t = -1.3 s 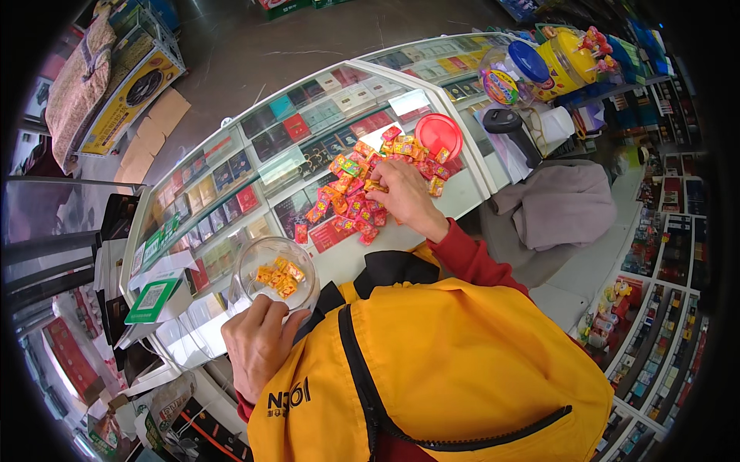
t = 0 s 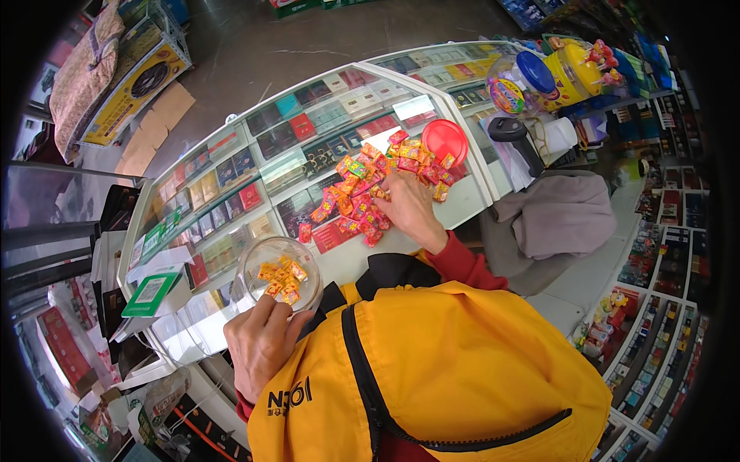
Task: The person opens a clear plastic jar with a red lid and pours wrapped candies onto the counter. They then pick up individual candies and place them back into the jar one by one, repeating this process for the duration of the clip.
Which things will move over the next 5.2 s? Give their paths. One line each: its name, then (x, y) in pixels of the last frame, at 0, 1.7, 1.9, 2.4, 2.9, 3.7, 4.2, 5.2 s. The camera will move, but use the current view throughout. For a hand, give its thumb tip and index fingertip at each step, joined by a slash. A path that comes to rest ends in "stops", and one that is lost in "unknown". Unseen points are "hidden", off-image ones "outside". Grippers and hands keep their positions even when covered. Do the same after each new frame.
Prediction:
bunch of yellow wrapped candies: (380, 193) (391, 141) (390, 141) (392, 141) (264, 282) hidden hidden hidden
right hand: (378, 199)/(387, 190) (393, 150)/(387, 137) (391, 151)/(390, 140) (392, 149)/(391, 138) (268, 288)/(265, 272) (374, 195)/(372, 177) (402, 177)/(401, 165) (399, 167)/(398, 158)

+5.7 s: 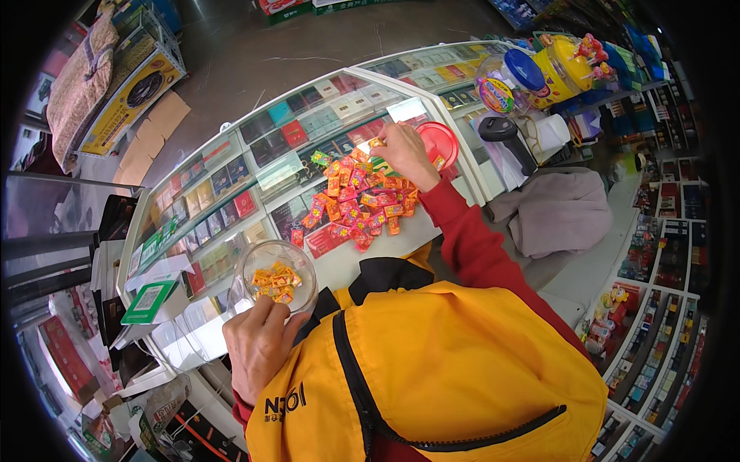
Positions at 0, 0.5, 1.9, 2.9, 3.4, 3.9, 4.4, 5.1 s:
bunch of yellow wrapped candies: (375, 144) (346, 164) hidden hidden hidden hidden hidden hidden
bunch of yellow wrapped candies: hidden hidden (402, 149) (297, 232) hidden hidden hidden hidden
bunch of yellow wrapped candies: hidden hidden hidden hidden hidden (409, 158) (433, 190) (419, 187)
right hand: (372, 151)/(382, 138) (342, 184)/(347, 166) (404, 159)/(416, 151) (305, 244)/(306, 224) (379, 171)/(384, 161) (407, 162)/(416, 155) (429, 194)/(430, 186) (410, 193)/(425, 184)

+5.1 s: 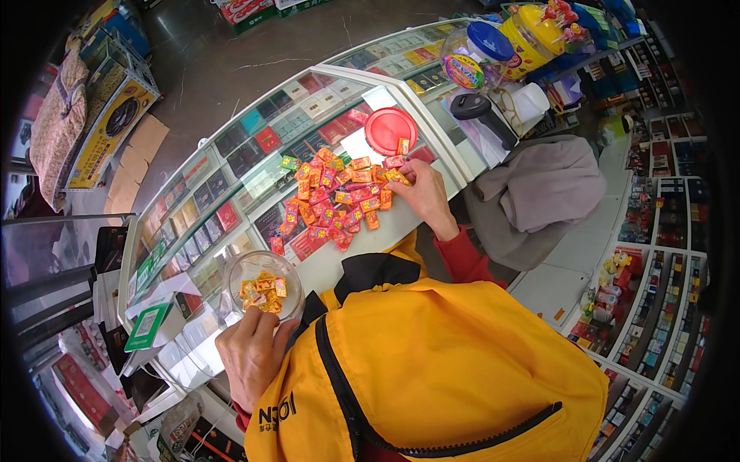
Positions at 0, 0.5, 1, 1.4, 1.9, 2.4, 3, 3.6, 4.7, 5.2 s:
bunch of yellow wrapped candies: (397, 177) (323, 215) hidden hidden hidden hidden hidden hidden hidden hidden
yellow wrapped candy: hidden (394, 185) (393, 185) (392, 186) (312, 213) hidden hidden hidden hidden hidden
right hand: (388, 184)/(402, 173) (319, 230)/(329, 210) (371, 188)/(369, 182) (397, 191)/(395, 176) (318, 226)/(319, 210) (291, 244)/(290, 235) (400, 149)/(417, 153) (400, 143)/(407, 134) (320, 255)/(301, 247) (317, 188)/(309, 181)

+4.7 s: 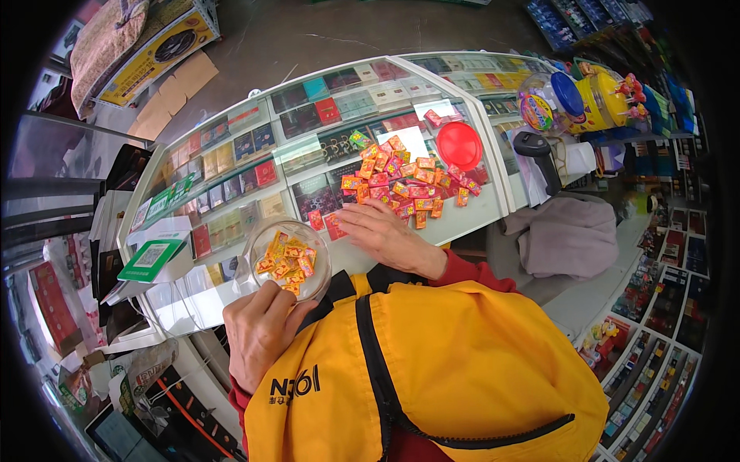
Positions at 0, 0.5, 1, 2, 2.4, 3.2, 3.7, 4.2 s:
bunch of orange wrapped candies: hidden hidden (337, 212) (359, 194) (275, 258) hidden hidden hidden
bunch of orange wrapped candies: hidden hidden hidden hidden hidden (359, 182) (362, 195) (363, 203)
right hand: (357, 238)/(341, 224) (374, 172)/(368, 163) (337, 219)/(341, 209) (339, 212)/(355, 208) (290, 269)/(285, 256) (361, 188)/(360, 172) (363, 203)/(362, 186) (360, 211)/(361, 193)

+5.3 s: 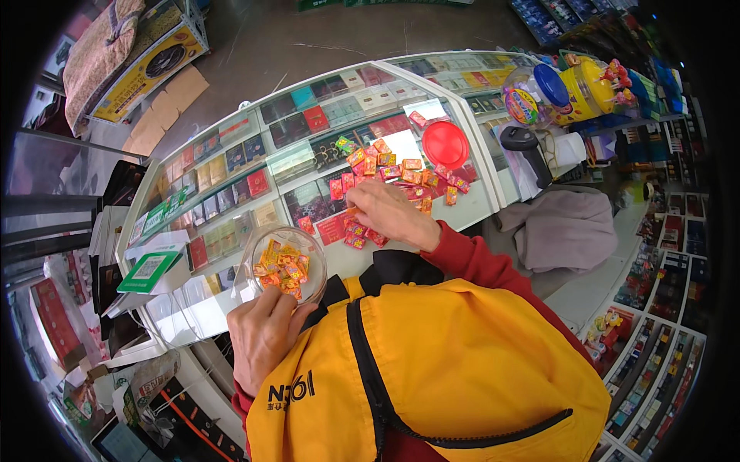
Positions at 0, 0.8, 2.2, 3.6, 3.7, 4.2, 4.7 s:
bunch of orange wrapped candies: hidden hidden (354, 161) (326, 188) (287, 229) hidden hidden
left hand: (308, 310)/(287, 315) (291, 294)/(275, 288) (303, 300)/(281, 300) (291, 284)/(278, 272) (291, 286)/(275, 277) (300, 296)/(276, 297) (305, 295)/(284, 289)
right hand: (359, 211)/(357, 204) (331, 228)/(331, 221) (369, 170)/(361, 165) (324, 203)/(332, 192) (291, 240)/(296, 226) (353, 178)/(354, 177) (380, 150)/(390, 143)

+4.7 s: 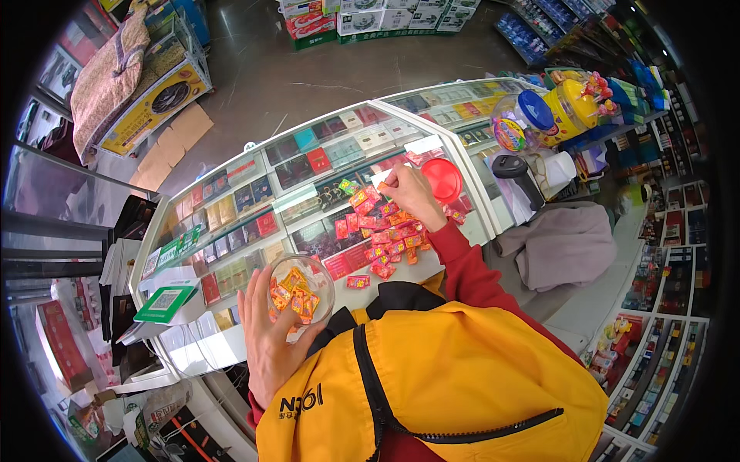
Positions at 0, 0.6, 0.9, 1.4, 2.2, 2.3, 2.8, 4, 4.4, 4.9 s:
bunch of orange wrapped candies: (383, 187) (361, 199) (365, 198) (293, 280) hidden hidden hidden hidden hidden hidden
bunch of orange wrapped candies: hidden hidden hidden hidden hidden hidden hidden (397, 216) (392, 217) (410, 205)
right hand: (380, 188)/(389, 182) (364, 206)/(363, 190) (357, 211)/(362, 200) (311, 280)/(308, 266) (410, 206)/(414, 195) (408, 201)/(412, 190) (406, 199)/(410, 186) (399, 221)/(402, 209) (398, 220)/(406, 211) (411, 213)/(415, 198)

